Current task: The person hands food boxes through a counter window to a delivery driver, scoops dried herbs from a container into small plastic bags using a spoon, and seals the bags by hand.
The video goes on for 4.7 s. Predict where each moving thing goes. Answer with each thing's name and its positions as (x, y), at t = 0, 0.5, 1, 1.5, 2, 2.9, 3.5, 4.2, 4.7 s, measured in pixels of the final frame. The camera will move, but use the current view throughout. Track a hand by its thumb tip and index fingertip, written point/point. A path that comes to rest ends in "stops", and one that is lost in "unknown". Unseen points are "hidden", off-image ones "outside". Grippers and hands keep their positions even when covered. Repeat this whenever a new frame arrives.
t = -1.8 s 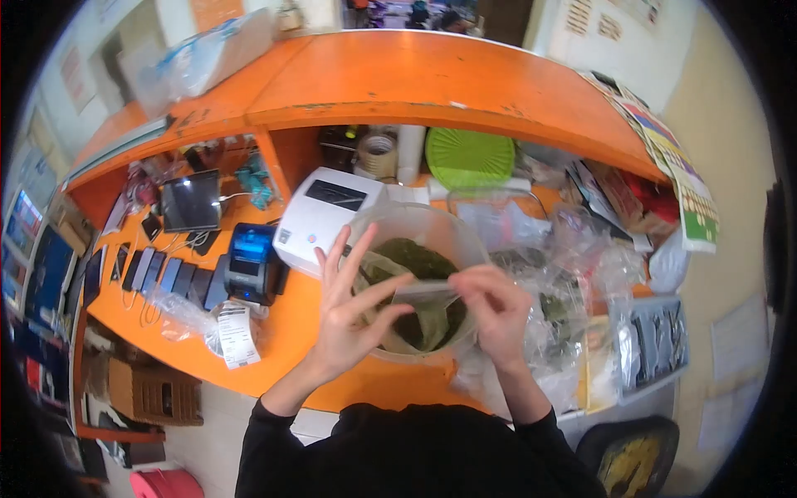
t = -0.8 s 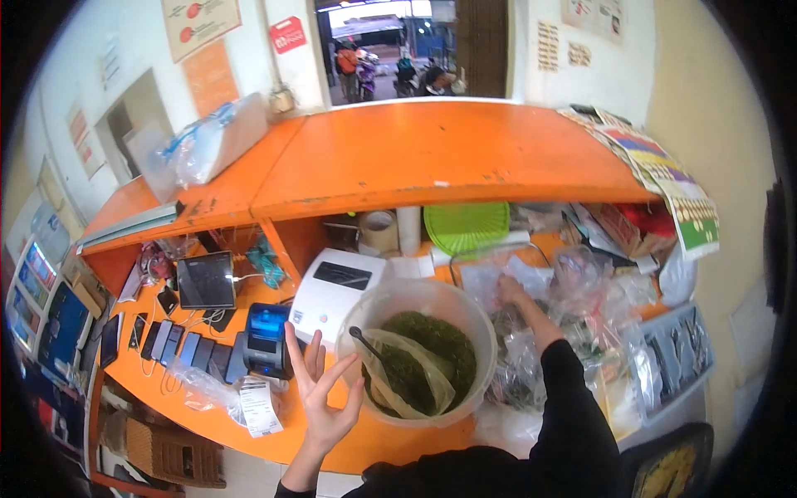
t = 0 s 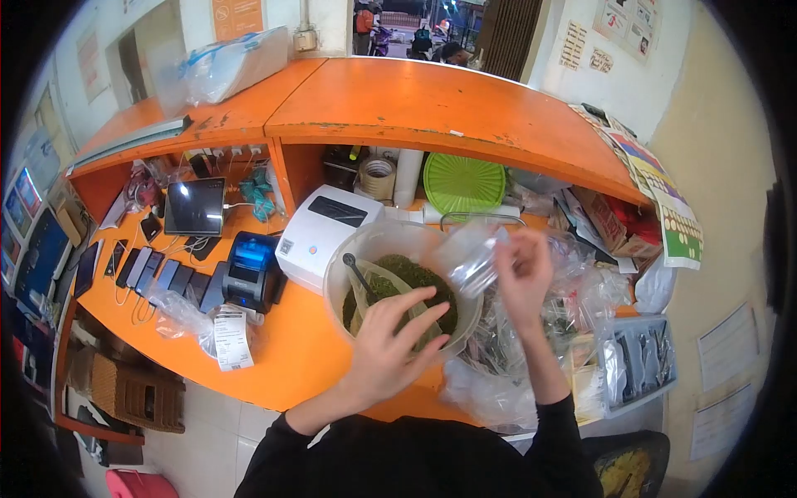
small clear zip bag: (473, 261) (398, 274) (363, 317) (379, 286) (373, 320) (306, 280) (257, 311) (271, 313) (273, 314)
black long-handled spoon: (362, 279) (362, 279) (362, 279) (362, 279) (362, 279) (360, 278) (426, 318) (439, 348) (437, 353)
left hand: (434, 333)/(443, 311) (382, 317)/(388, 295) (390, 336)/(384, 332) (382, 311)/(375, 312) (355, 314)/(332, 265) (324, 304)/(292, 250) (232, 310)/(221, 280) (255, 309)/(236, 288) (263, 316)/(238, 292)
right hand: (502, 245)/(510, 241) (401, 317)/(412, 294) (403, 331)/(396, 321) (409, 313)/(406, 296) (395, 334)/(385, 311) (365, 263)/(369, 252) (430, 300)/(430, 290) (440, 326)/(441, 318) (436, 336)/(436, 327)

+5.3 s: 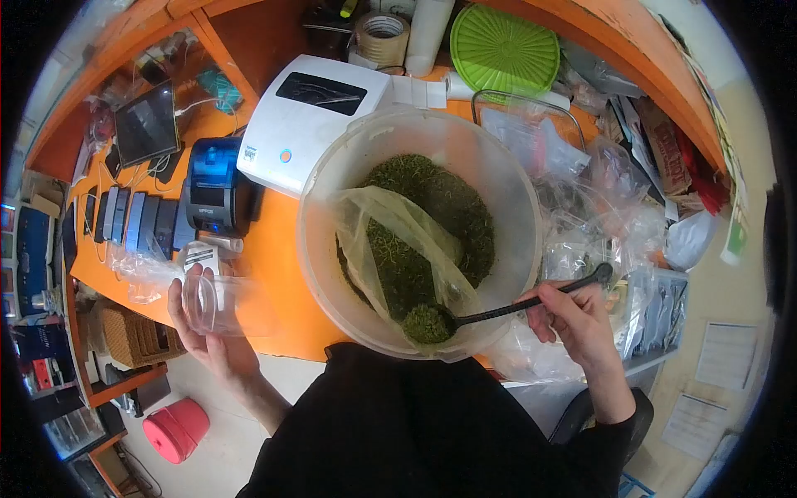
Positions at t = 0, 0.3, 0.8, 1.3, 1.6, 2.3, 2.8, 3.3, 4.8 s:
small clear zip bag: (227, 305) (223, 315) (213, 332) (215, 339) (214, 346) (310, 315) (389, 276) (337, 269) (371, 327)
black long-handled spoon: (504, 309) (497, 316) (489, 321) (489, 317) (486, 313) (518, 249) (504, 226) (519, 230) (358, 223)
left hand: (210, 336)/(173, 279) (210, 345)/(173, 287) (209, 362)/(168, 302) (214, 372)/(167, 306) (219, 382)/(166, 309) (346, 333)/(291, 254) (413, 292)/(460, 210) (370, 323)/(374, 154) (375, 323)/(398, 289)
right hand: (542, 295)/(524, 303) (541, 314)/(523, 312) (533, 332)/(514, 326) (531, 328)/(513, 323) (530, 324)/(512, 319) (594, 282)/(570, 270) (553, 277)/(523, 262) (573, 391)/(544, 396) (425, 306)/(414, 293)

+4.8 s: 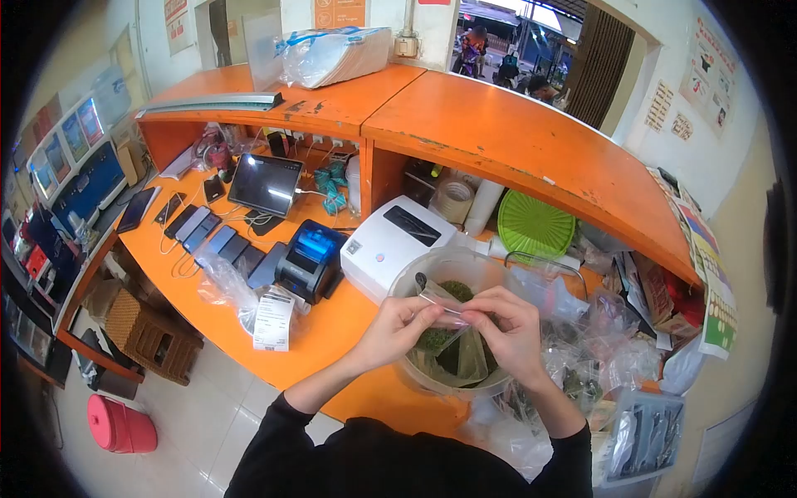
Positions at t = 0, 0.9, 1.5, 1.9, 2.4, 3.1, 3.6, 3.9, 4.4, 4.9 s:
small clear zip bag: (440, 324) (432, 349) (428, 349) (451, 361) (596, 372) hidden hidden hidden hidden hidden
small clear zip bag: hidden hidden hidden hidden hidden hidden (582, 292) (438, 361) (379, 383) (273, 329)
left hand: (444, 318)/(456, 310) (427, 341)/(432, 336) (419, 338)/(425, 336) (432, 351)/(438, 345) (376, 339)/(395, 309) (272, 333)/(266, 305) (285, 354)/(277, 331) (440, 410)/(438, 384) (396, 391)/(380, 361) (268, 340)/(274, 339)
right hand: (469, 314)/(465, 306) (450, 342)/(450, 334) (443, 341)/(444, 332) (461, 351)/(459, 349) (626, 374)/(627, 364) (544, 296)/(547, 296) (602, 284)/(602, 275) (453, 357)/(457, 323) (382, 389)/(381, 360) (470, 445)/(474, 434)

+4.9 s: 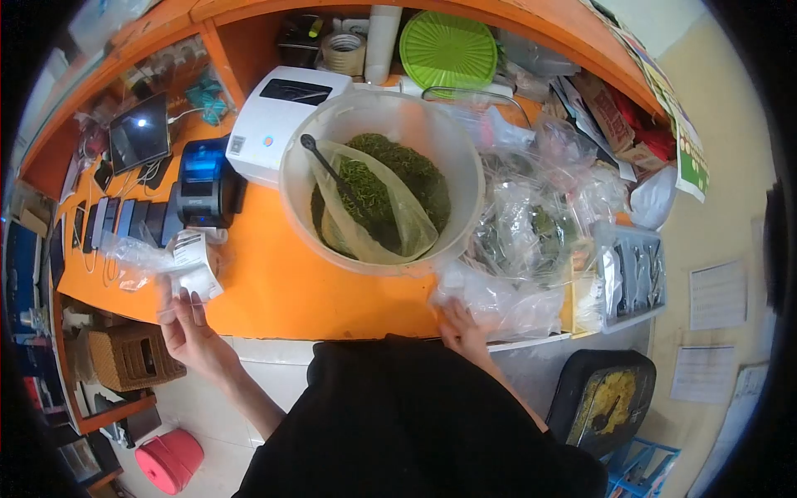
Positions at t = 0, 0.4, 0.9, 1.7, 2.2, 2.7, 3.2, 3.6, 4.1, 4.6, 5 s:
small clear zip bag: (174, 289) (170, 286) (272, 317) (382, 243) (355, 248) (328, 276) (242, 290) (212, 291) (210, 265) (207, 251) (208, 256)
black long-handled spoon: (331, 172) (331, 172) (331, 172) (331, 172) (331, 172) (331, 172) (333, 172) (374, 168) (402, 213) (413, 224) (414, 233)
left hand: (175, 305)/(181, 299) (166, 312)/(162, 298) (273, 316)/(273, 322) (359, 261)/(349, 270) (336, 260)/(257, 210) (347, 316)/(294, 254) (281, 304)/(211, 262) (249, 304)/(175, 273) (233, 277)/(174, 246) (229, 260)/(174, 239) (224, 263)/(170, 245)
right hand: (451, 320)/(450, 305) (418, 305)/(420, 280) (412, 328)/(404, 312) (417, 246)/(412, 248) (391, 276)/(374, 253) (361, 297)/(344, 264) (349, 182)/(358, 168) (374, 189)/(384, 177) (417, 209)/(415, 203) (427, 222)/(419, 212) (412, 222)/(420, 211)

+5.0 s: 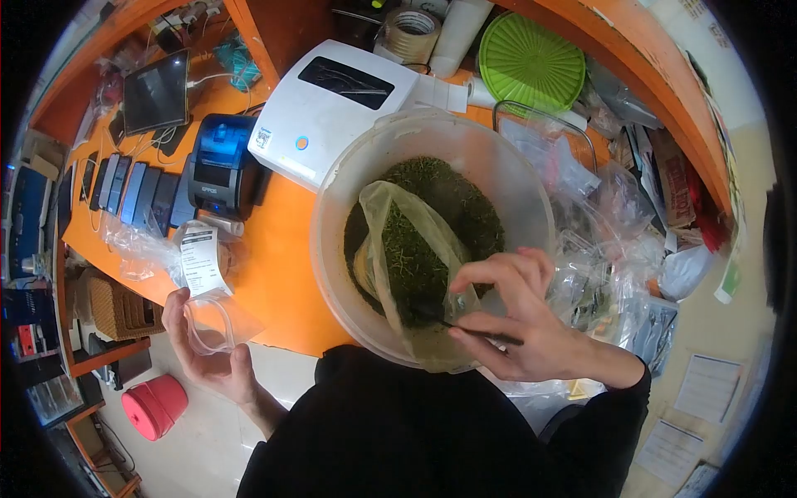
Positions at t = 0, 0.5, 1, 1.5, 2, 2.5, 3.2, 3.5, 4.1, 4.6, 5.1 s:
small clear zip bag: (218, 324) (213, 323) (213, 323) (214, 324) (207, 339) (202, 360) (198, 369) (206, 372) (269, 342) (293, 329) (278, 333)
black long-handled spoon: (463, 326) (461, 285) (457, 338) (470, 337) (512, 335) (510, 334) (511, 334) (509, 337) (532, 286) (509, 331) (515, 326)
left hand: (239, 346)/(172, 297) (232, 343)/(164, 299) (234, 340)/(165, 300) (235, 341)/(163, 299) (230, 355)/(157, 315) (229, 377)/(158, 336) (231, 386)/(157, 342) (242, 393)/(164, 337) (307, 357)/(252, 287) (337, 345)/(289, 277) (317, 352)/(250, 276)
right hand: (469, 337)/(483, 329) (474, 291)/(482, 280) (471, 347)/(468, 338) (471, 349)/(474, 339) (526, 337)/(522, 329) (552, 327)/(542, 353) (550, 325)/(541, 351) (552, 327)/(543, 351) (586, 283)/(565, 295) (547, 324)/(537, 349) (553, 321)/(539, 335)

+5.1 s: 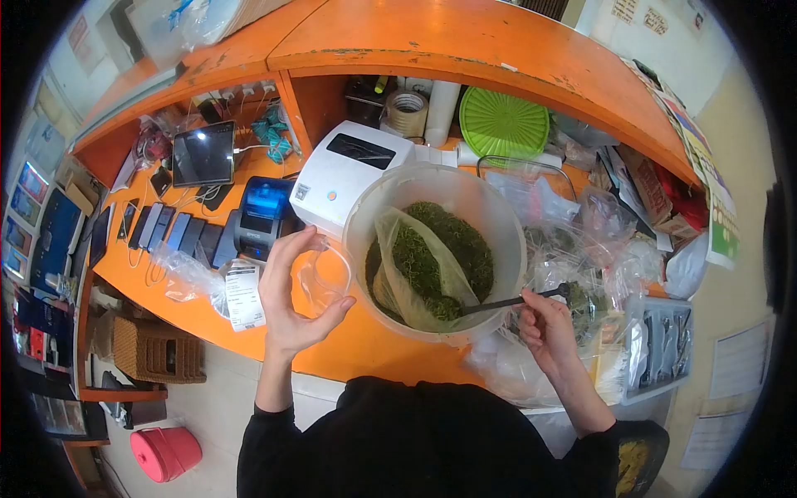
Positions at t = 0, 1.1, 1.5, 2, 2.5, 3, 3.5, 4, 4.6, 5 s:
small clear zip bag: (323, 275) (408, 225) (381, 214) (352, 223) (387, 224) (399, 245) (398, 253) (588, 302) hidden hidden
black long-handled spoon: (501, 303) (490, 220) (470, 202) (467, 226) (431, 226) (398, 227) stops
left hand: (346, 296)/(312, 232) (421, 249)/(417, 178) (376, 238)/(388, 174) (354, 264)/(367, 222) (407, 252)/(416, 236) (387, 243)/(393, 233) (394, 251)/(413, 247) (303, 250)/(305, 220) (305, 247)/(312, 228) (261, 261)/(265, 242)
right hand: (530, 291)/(522, 306) (495, 223)/(490, 224) (478, 219)/(472, 206) (463, 219)/(478, 224) (415, 229)/(404, 220) (414, 247)/(409, 238) (442, 248)/(436, 242) (605, 294)/(605, 286) (520, 268)/(520, 237) (570, 328)/(579, 262)

